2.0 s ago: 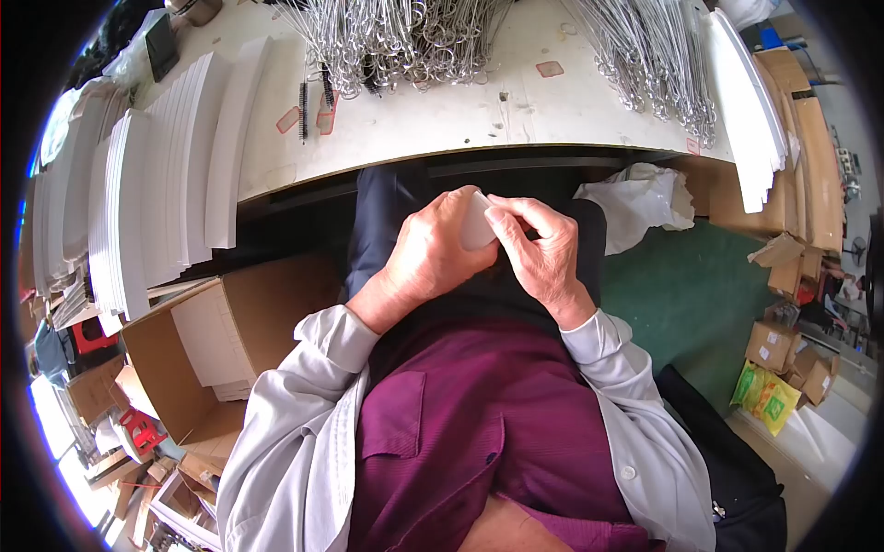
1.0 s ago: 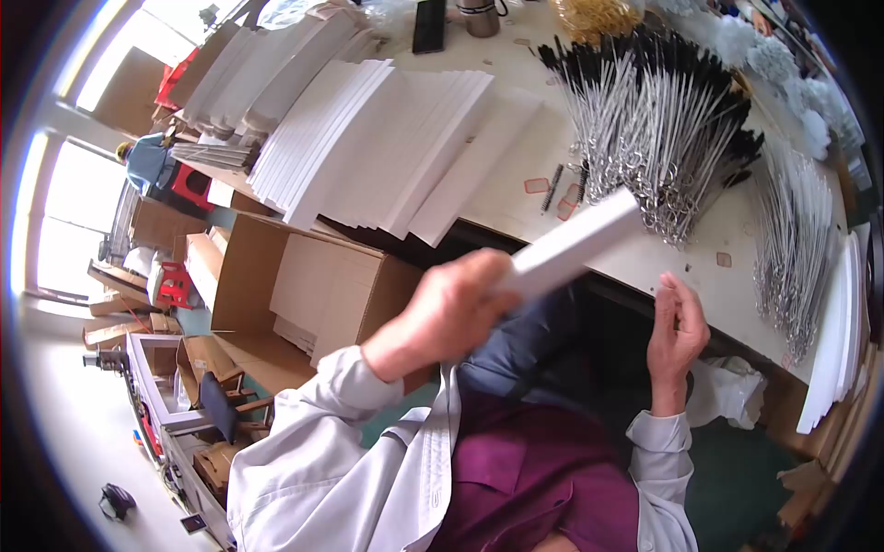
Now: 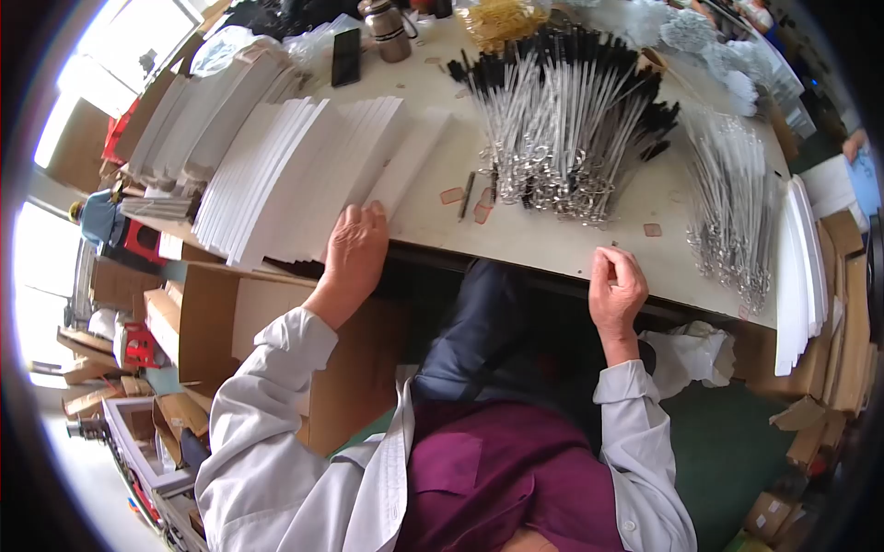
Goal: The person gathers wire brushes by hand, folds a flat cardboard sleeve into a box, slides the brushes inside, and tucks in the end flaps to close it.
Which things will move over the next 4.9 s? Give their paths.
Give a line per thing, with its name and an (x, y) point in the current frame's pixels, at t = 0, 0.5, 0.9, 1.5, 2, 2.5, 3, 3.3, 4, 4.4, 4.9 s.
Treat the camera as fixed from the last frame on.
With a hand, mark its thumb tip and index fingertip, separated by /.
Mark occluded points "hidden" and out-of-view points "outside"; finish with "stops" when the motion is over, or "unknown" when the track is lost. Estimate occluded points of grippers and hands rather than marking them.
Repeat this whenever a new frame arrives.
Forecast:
left hand: (372, 239)/(377, 202) (349, 227)/(362, 186) (341, 219)/(342, 187) (393, 239)/(390, 195) (478, 199)/(475, 196) (481, 185)/(477, 180) (487, 186)/(481, 180) (484, 186)/(476, 180) (479, 186)/(473, 183) stops
right hand: (600, 252)/(600, 251) (604, 258)/(607, 259) (607, 258)/(608, 259) (608, 258)/(608, 264) (649, 259)/(647, 267) (657, 248)/(660, 259) (657, 251)/(658, 265) (665, 258)/(662, 265) (748, 297)/(754, 286) (745, 292)/(747, 293) (762, 274)/(759, 283)

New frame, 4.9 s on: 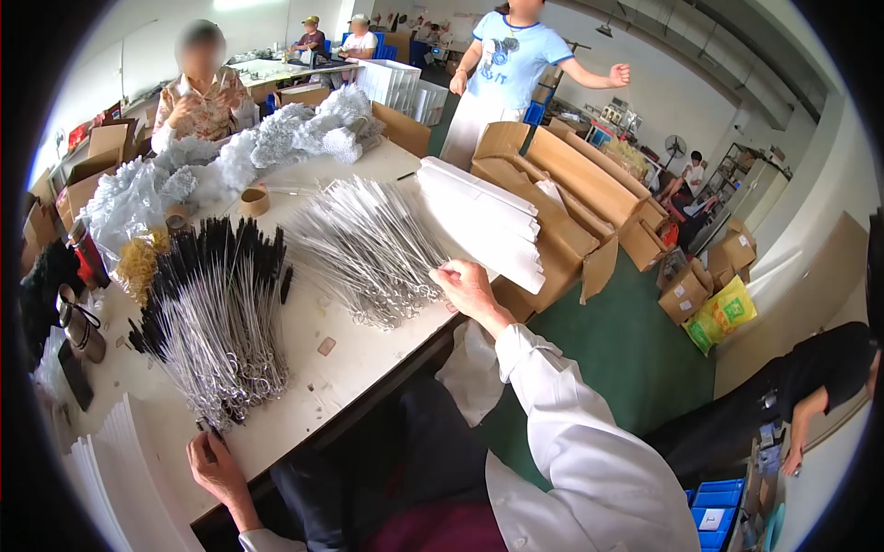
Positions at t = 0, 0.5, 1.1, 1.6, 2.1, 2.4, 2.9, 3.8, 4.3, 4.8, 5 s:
small bunch of white-bristled wire brushes: hidden hidden (366, 265) (369, 286) (375, 277) (347, 289) (330, 337) (316, 333) (311, 345) (294, 360) (291, 370)
left hand: (206, 436)/(204, 435) (209, 438)/(206, 435) (210, 438)/(206, 436) (209, 436)/(205, 433) (217, 446)/(212, 438) (300, 426)/(298, 417) (357, 399)/(362, 397) (344, 407)/(343, 405) (315, 423)/(332, 423) (279, 446)/(306, 449) (277, 453)/(303, 461)
right hand: (432, 272)/(440, 277) (407, 268)/(408, 275) (386, 300)/(382, 299) (378, 332)/(387, 333) (392, 301)/(392, 303) (363, 342)/(366, 343) (364, 400)/(361, 392) (323, 324)/(314, 338) (312, 311)/(303, 319) (301, 302)/(297, 310) (303, 293)/(299, 298)

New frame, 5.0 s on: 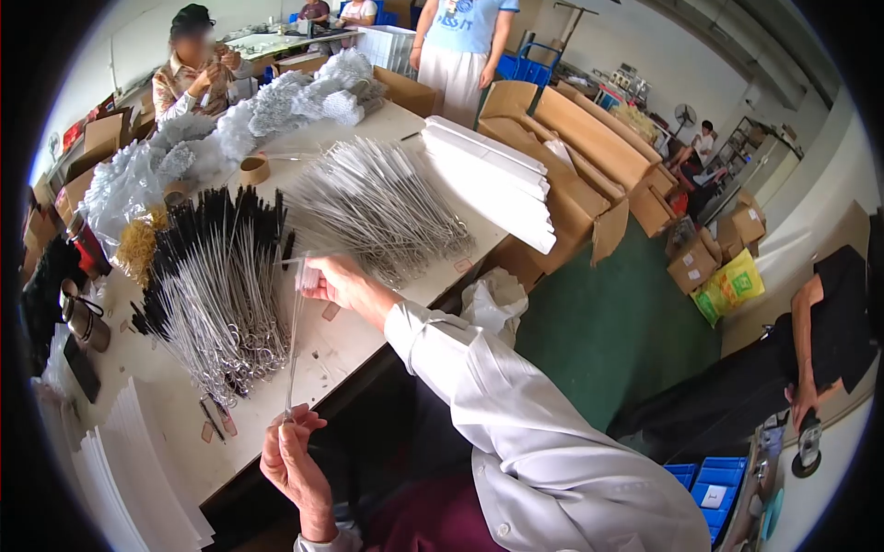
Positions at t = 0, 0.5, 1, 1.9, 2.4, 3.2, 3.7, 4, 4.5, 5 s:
small bunch of white-bristled wire brushes: (294, 338) (317, 400) (364, 452) (336, 394) (368, 400) (360, 404) (337, 412) (333, 419) (335, 423) (334, 429)
left hand: (280, 427)/(307, 433) (231, 466)/(256, 482) (230, 441)/(240, 455) (261, 407)/(272, 433) (298, 428)/(312, 450) (293, 425)/(307, 436) (262, 423)/(277, 438) (266, 421)/(281, 432) (270, 417)/(281, 421) (262, 421)/(270, 423)
right hand: (306, 258)/(301, 264) (297, 273)/(316, 291) (328, 469)/(325, 473) (395, 395)/(395, 384) (411, 356)/(385, 366) (397, 374)/(380, 388) (375, 409)/(371, 408) (347, 422)/(340, 411) (350, 422)/(346, 422) (350, 427)/(350, 430)

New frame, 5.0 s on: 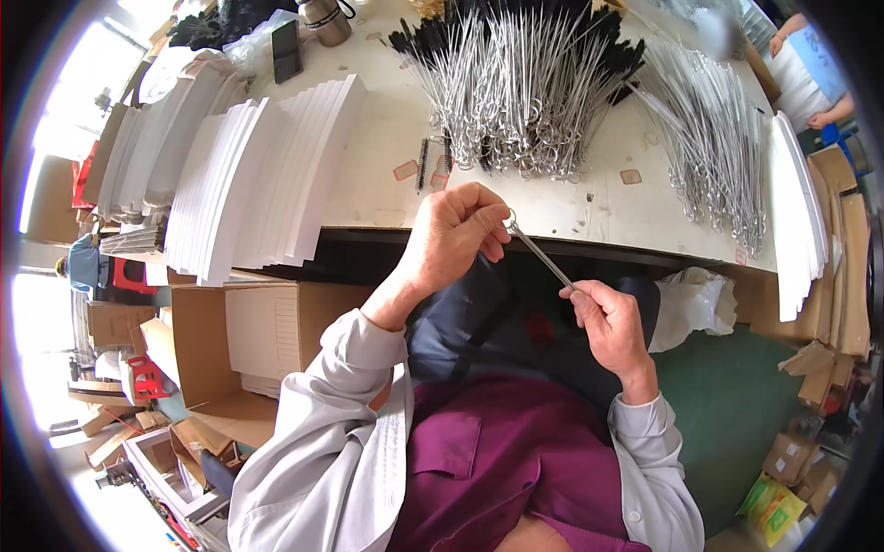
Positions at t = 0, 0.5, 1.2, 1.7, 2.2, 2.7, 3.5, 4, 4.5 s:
small bunch of white-bristled wire brushes: (564, 280) (601, 257) (583, 256) (651, 225) (681, 252) (684, 219) (667, 183) stops
left hand: (503, 209)/(505, 218) (441, 134)/(441, 143) (559, 264)/(565, 245) (588, 276)/(587, 294) (616, 303)/(611, 319) (546, 154)/(539, 154) (589, 159)/(586, 131) (581, 167)/(580, 147) (580, 164)/(580, 151)
right hand: (575, 291)/(567, 293) (603, 262)/(589, 267) (613, 271)/(605, 262) (653, 259)/(636, 250) (679, 257)/(659, 249) (691, 209)/(668, 206) (665, 187)/(647, 190) stops

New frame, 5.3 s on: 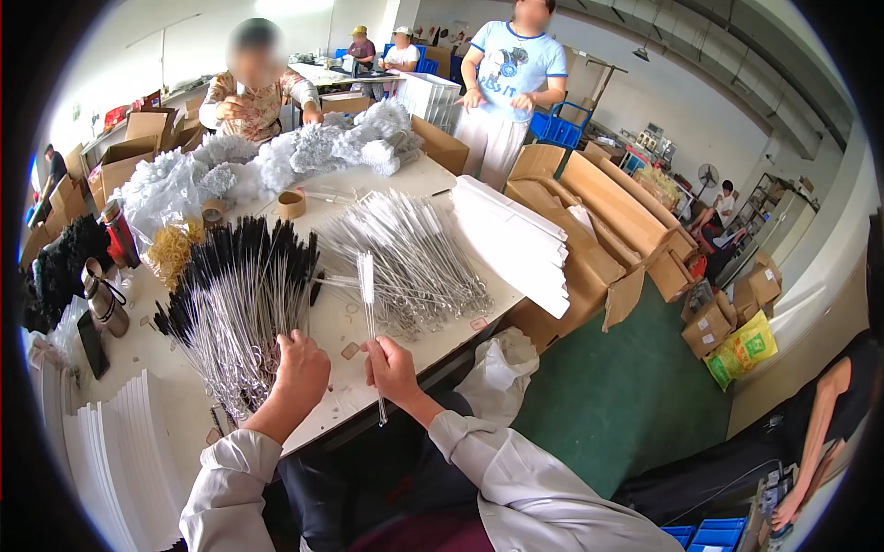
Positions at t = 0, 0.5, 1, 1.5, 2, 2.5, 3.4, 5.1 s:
left hand: (312, 368)/(309, 362) (312, 366)/(312, 358) (323, 380)/(317, 365) (270, 352)/(266, 335) outside/(176, 389) (254, 481)/(225, 340) (224, 486)/(156, 363) unknown

